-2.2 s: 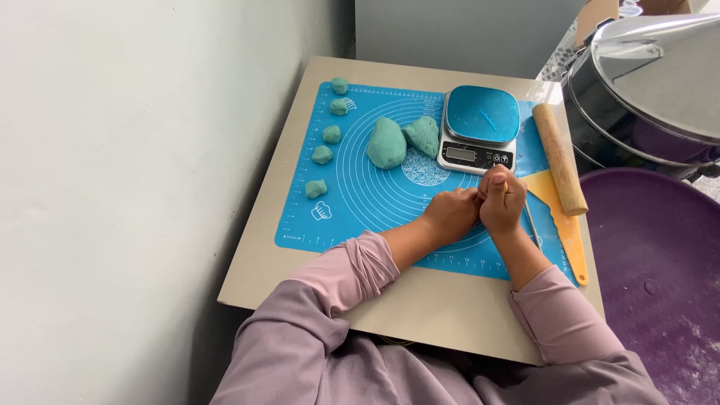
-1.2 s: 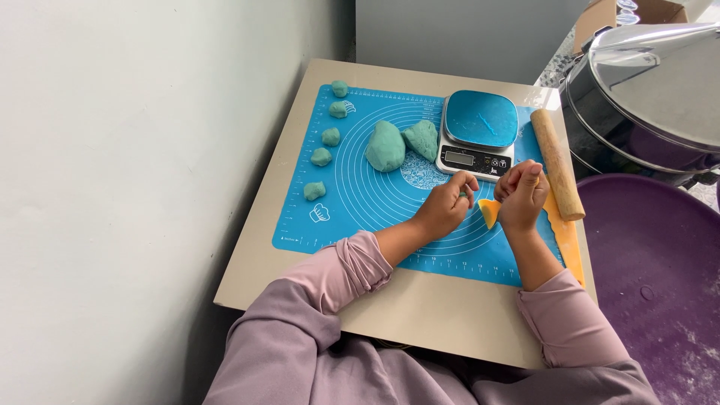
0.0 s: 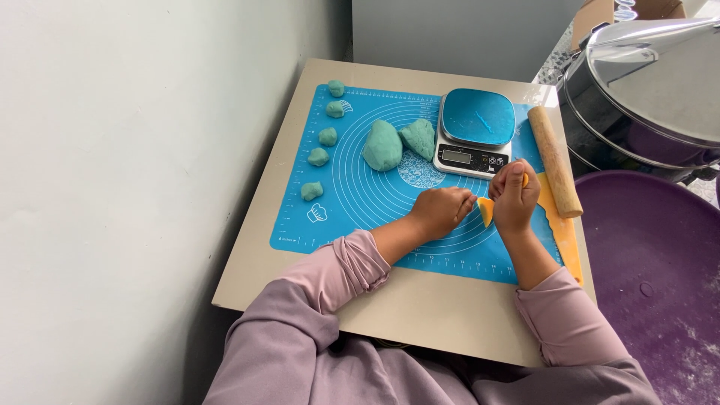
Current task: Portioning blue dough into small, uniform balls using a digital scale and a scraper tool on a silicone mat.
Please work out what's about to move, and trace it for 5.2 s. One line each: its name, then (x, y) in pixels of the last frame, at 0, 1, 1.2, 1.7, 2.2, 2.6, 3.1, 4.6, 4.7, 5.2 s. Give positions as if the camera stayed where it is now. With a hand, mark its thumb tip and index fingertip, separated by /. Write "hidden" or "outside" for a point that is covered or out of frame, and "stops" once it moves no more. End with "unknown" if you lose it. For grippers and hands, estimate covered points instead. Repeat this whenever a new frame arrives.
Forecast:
yellow plastic dough scraper: (497, 201) (533, 190) (535, 190) (535, 186) (529, 180) (544, 185) (538, 188) (531, 189) (531, 188) (552, 191)
large oval blue dough lump: (381, 146) (381, 146) (381, 146) (381, 146) (381, 146) (381, 146) (381, 146) (375, 112) (395, 112) (487, 214)
small blue dough ball: hidden (457, 207) (455, 207) (371, 93) (363, 91) stops
left hand: (475, 198)/(466, 208) (452, 223)/(479, 170) (454, 219)/(468, 197) (373, 104)/(375, 87) (366, 100)/(365, 71) (409, 89)/(415, 81) (493, 229)/(500, 202) (371, 118)/(365, 122) (388, 124)/(383, 117) (464, 238)/(461, 209)
right hand: (525, 163)/(501, 182) (579, 180)/(561, 155) (583, 176)/(563, 152) (567, 166)/(545, 159) (531, 162)/(519, 161) (587, 183)/(553, 161) (580, 179)/(539, 161) (559, 182)/(521, 170) (562, 182)/(524, 169) (615, 196)/(567, 174)

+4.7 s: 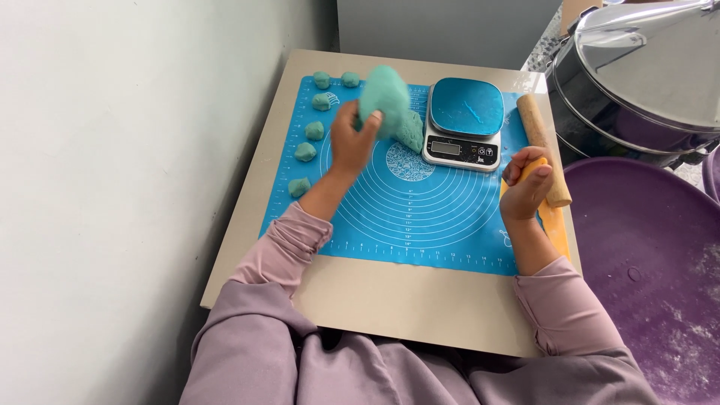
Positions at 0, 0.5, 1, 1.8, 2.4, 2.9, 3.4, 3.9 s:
yellow plastic dough scraper: (523, 175) (544, 178) (492, 199) (442, 208) (477, 200) (513, 195) (473, 180) (450, 178)
large oval blue dough lump: (385, 101) (480, 203) (471, 206) (496, 200) stops
wedge-shaped blue dough lump: (411, 132) (411, 132) (411, 132) (411, 129) (429, 125) (456, 200) (455, 204) (443, 200)
left hand: (378, 113)/(374, 107) (458, 227)/(454, 198) (460, 215)/(453, 208) (407, 140)/(394, 109) (420, 123)/(411, 126) (452, 207)/(445, 185) (451, 207)/(450, 183) (443, 204)/(444, 192)
right hand: (554, 169)/(516, 156) (606, 182)/(558, 160) (531, 192)/(483, 190) (432, 216)/(431, 196) (466, 214)/(459, 182) (537, 208)/(493, 187) (504, 158)/(481, 172) (455, 163)/(448, 185)

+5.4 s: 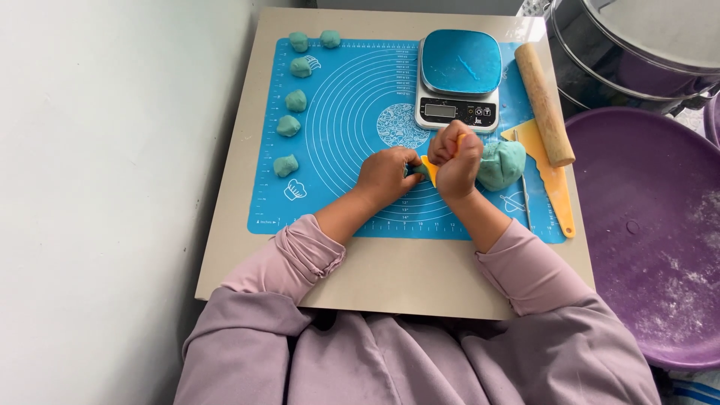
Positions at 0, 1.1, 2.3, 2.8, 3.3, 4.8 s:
yellow plastic dough scraper: (441, 160) (444, 157) (430, 165) (428, 166) (425, 165) (408, 167)
small blue dough ball: (417, 171) (418, 170) (383, 151) (362, 146) hidden (381, 151)
left hand: (421, 175)/(420, 167) (420, 172)/(416, 168) (404, 144)/(399, 148) (374, 147)/(383, 149) (385, 137)/(398, 145) (359, 145)/(368, 105)
right hand: (473, 131)/(449, 152) (482, 129)/(456, 149) (457, 119)/(438, 144) (453, 121)/(434, 146) (444, 128)/(428, 153) (377, 166)/(383, 133)

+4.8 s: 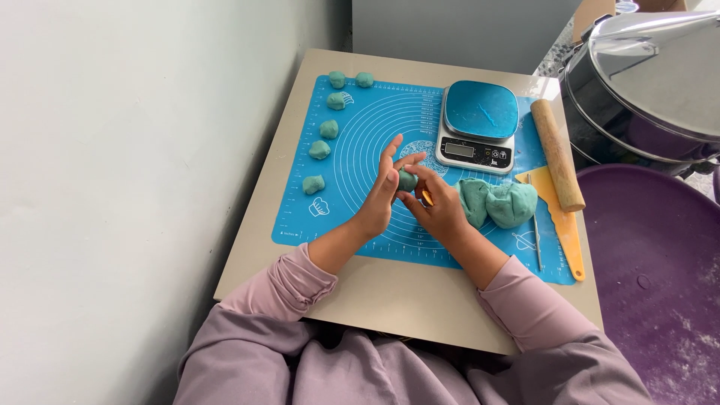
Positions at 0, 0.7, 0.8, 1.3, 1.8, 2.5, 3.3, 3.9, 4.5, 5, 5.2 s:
yellow plastic dough scraper: (429, 197) (436, 196) (432, 198) (427, 196) (444, 195) (429, 201) (430, 203) (436, 198) stops
small blue dough ball: (406, 180) (415, 185) (412, 185) (407, 180) (410, 177) (398, 176) (399, 184) (414, 207) (396, 187) (386, 184) (392, 186)
left hand: (390, 171)/(398, 139) (408, 172)/(421, 181) (404, 173)/(418, 174) (419, 187)/(407, 148) (417, 186)/(408, 155) (397, 175)/(411, 175) (400, 178)/(415, 181) (432, 213)/(429, 206) (397, 178)/(410, 187) (397, 177)/(410, 187) (416, 193)/(411, 190)
right hand: (400, 193)/(408, 165) (411, 187)/(417, 180) (409, 188)/(414, 182) (413, 184)/(408, 163) (420, 177)/(422, 180) (407, 188)/(409, 175) (406, 190)/(409, 189) (416, 192)/(420, 195) (422, 184)/(417, 188) stops

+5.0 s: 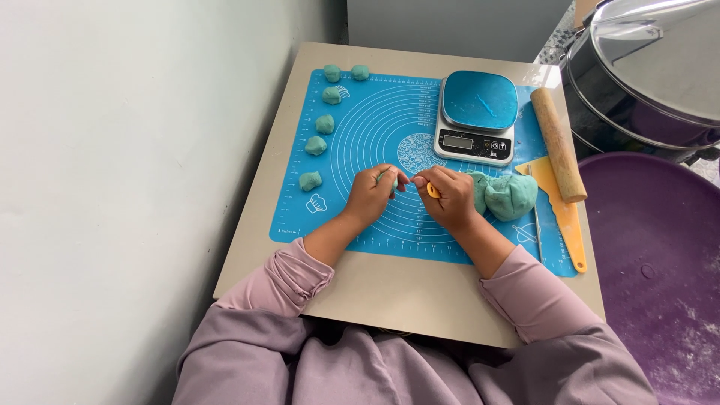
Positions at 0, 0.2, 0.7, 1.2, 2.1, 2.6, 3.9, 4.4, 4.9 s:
yellow plastic dough scraper: (434, 190) (436, 190) (434, 190) (431, 192) (430, 192) (430, 193) (499, 200) (498, 207) (494, 210)
small blue dough ball: (384, 178) (390, 179) (388, 181) hidden hidden (384, 183) (370, 90) (362, 95) (368, 94)
left hand: (394, 170)/(407, 180) (414, 186)/(409, 183) (395, 174)/(410, 180) (401, 159)/(404, 195) (393, 162)/(411, 160) (378, 174)/(378, 143) (375, 98)/(367, 58) (351, 70)/(348, 55) (373, 103)/(367, 83)
right hand: (418, 174)/(415, 184) (419, 174)/(417, 184) (419, 176)/(416, 186) (417, 177)/(414, 185) (413, 178)/(412, 186) (413, 178)/(412, 187) (476, 186)/(474, 184) (474, 201)/(473, 199) (470, 202)/(464, 203)

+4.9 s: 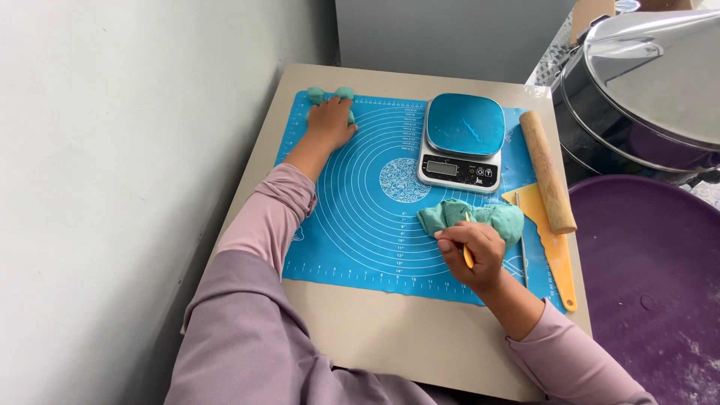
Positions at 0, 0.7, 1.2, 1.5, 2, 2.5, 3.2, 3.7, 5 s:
yellow plastic dough scraper: (467, 247) (493, 236) (465, 217) (458, 218) (451, 216) (436, 216) (451, 219) (452, 216) (437, 225)
wedge-shaped blue dough lump: (448, 215) (448, 229) (438, 230) (430, 228) (431, 228) (431, 232) (431, 236) (438, 229) hidden
small blue dough piece: hidden hidden hidden (427, 222) (425, 222) (423, 229) (420, 239) stops
left hand: (355, 125)/(349, 105) (448, 231)/(441, 202) (444, 227)/(441, 218) (437, 231)/(435, 218) (433, 228)/(429, 226) (431, 227)/(424, 225) (426, 247)/(435, 232) (425, 246)/(426, 230) (432, 252)/(425, 230)
right hand: (441, 239)/(435, 239) (548, 253)/(484, 229) (518, 196)/(470, 200) (504, 194)/(460, 201) (483, 182)/(457, 207) (458, 181)/(445, 210) (491, 188)/(465, 211) (492, 191)/(464, 213) (469, 190)/(447, 215)

